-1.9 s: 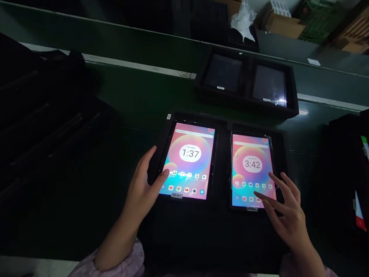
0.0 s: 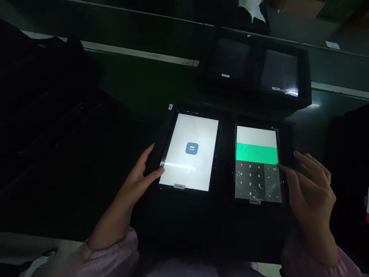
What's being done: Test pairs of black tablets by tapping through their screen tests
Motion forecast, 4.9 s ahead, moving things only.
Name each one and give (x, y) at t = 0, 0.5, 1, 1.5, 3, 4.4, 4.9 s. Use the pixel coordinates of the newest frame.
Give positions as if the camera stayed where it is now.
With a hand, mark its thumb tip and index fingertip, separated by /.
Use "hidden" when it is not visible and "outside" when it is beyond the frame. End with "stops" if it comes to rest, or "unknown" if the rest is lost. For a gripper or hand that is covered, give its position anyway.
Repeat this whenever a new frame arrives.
left hand: (164, 163)/(155, 143) (158, 141)/(157, 134) (157, 138)/(156, 133) (158, 141)/(156, 133) (183, 157)/(182, 141) (196, 159)/(185, 136) (188, 153)/(185, 138)
right hand: (284, 172)/(273, 167) (277, 162)/(269, 157) (276, 162)/(267, 158) (253, 172)/(244, 166) (234, 170)/(229, 158) (228, 165)/(218, 158) (231, 161)/(223, 153)

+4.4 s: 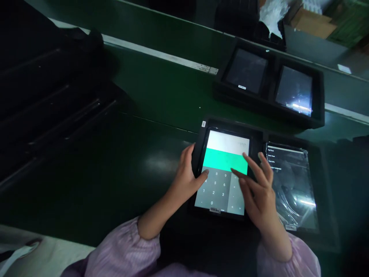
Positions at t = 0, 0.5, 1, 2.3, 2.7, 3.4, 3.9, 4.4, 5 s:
black foam tray holding two tablets: (271, 82) (271, 82) (271, 82) (271, 82) (271, 82) (271, 82) (271, 82) (271, 83) (292, 83)
left hand: (206, 169)/(197, 144) (199, 162)/(197, 144) (196, 163)/(197, 144) (197, 137)/(194, 117) (194, 138)/(193, 116) (194, 148)/(188, 125) (193, 141)/(190, 128) (188, 135)/(192, 127) (185, 130)/(191, 125)
right hand: (240, 180)/(230, 171) (242, 175)/(234, 166) (251, 177)/(240, 167) (287, 178)/(275, 169) (283, 178)/(272, 169) (284, 180)/(272, 176) (306, 169)/(296, 160) (253, 108)/(270, 95) (327, 116)/(333, 108)

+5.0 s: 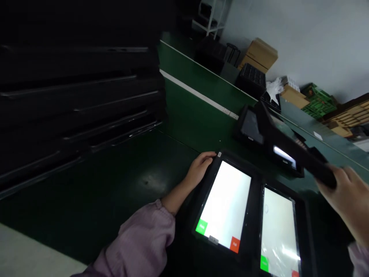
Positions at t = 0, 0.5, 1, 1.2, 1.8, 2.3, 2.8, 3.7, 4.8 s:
black foam tray holding two tablets: (291, 143) (268, 221) (265, 218) stops
left hand: (211, 159)/(216, 155) (216, 158)/(215, 155) (257, 198)/(264, 171) (254, 191)/(263, 165) (262, 178)/(261, 163) (253, 167)/(246, 150) (227, 191)/(213, 160) (223, 176)/(212, 160) (218, 224)/(212, 180)
right hand: (316, 174)/(319, 170) outside/(281, 247) (304, 223)/(302, 219) (308, 221)/(305, 219) (308, 215)/(306, 209) (319, 227)/(312, 217) (321, 251)/(309, 243) (315, 245)/(310, 230) (320, 269)/(309, 260)

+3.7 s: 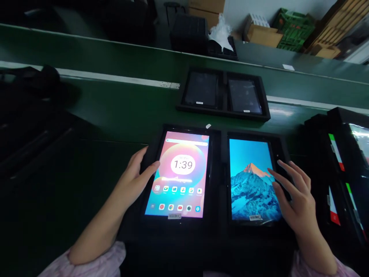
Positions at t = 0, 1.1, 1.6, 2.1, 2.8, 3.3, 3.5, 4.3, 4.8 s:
left hand: (158, 158)/(151, 146) (165, 206)/(146, 167) (151, 200)/(137, 167) unknown
right hand: (273, 183)/(267, 171) (275, 204)/(262, 201) (276, 209)/(262, 209) (268, 208)/(257, 202) (271, 208)/(260, 202) (195, 186)/(193, 170) (193, 180)/(190, 164) (182, 189)/(172, 178) (190, 177)/(185, 169)

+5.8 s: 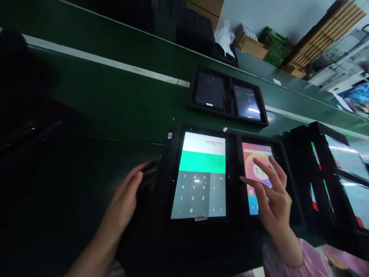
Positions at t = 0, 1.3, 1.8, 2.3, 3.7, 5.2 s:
right hand: (253, 183)/(238, 179) (285, 178)/(274, 175) (279, 198)/(267, 199) (283, 195)/(271, 190) (287, 181)/(275, 178) (281, 174)/(270, 168)

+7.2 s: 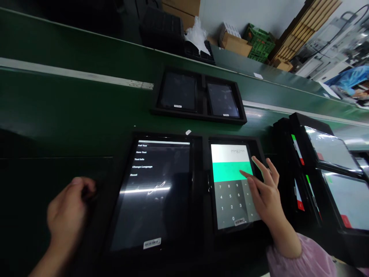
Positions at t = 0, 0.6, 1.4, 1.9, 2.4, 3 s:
left hand: (82, 181)/(91, 192) (97, 174)/(97, 193) (139, 148)/(131, 136) (130, 149)/(126, 138) (128, 149)/(128, 142) (132, 159)/(132, 139)
right hand: (250, 179)/(240, 172) (192, 188)/(183, 179) (238, 163)/(231, 157) (243, 163)/(233, 160) (237, 167)/(227, 167) (238, 168)/(227, 166)

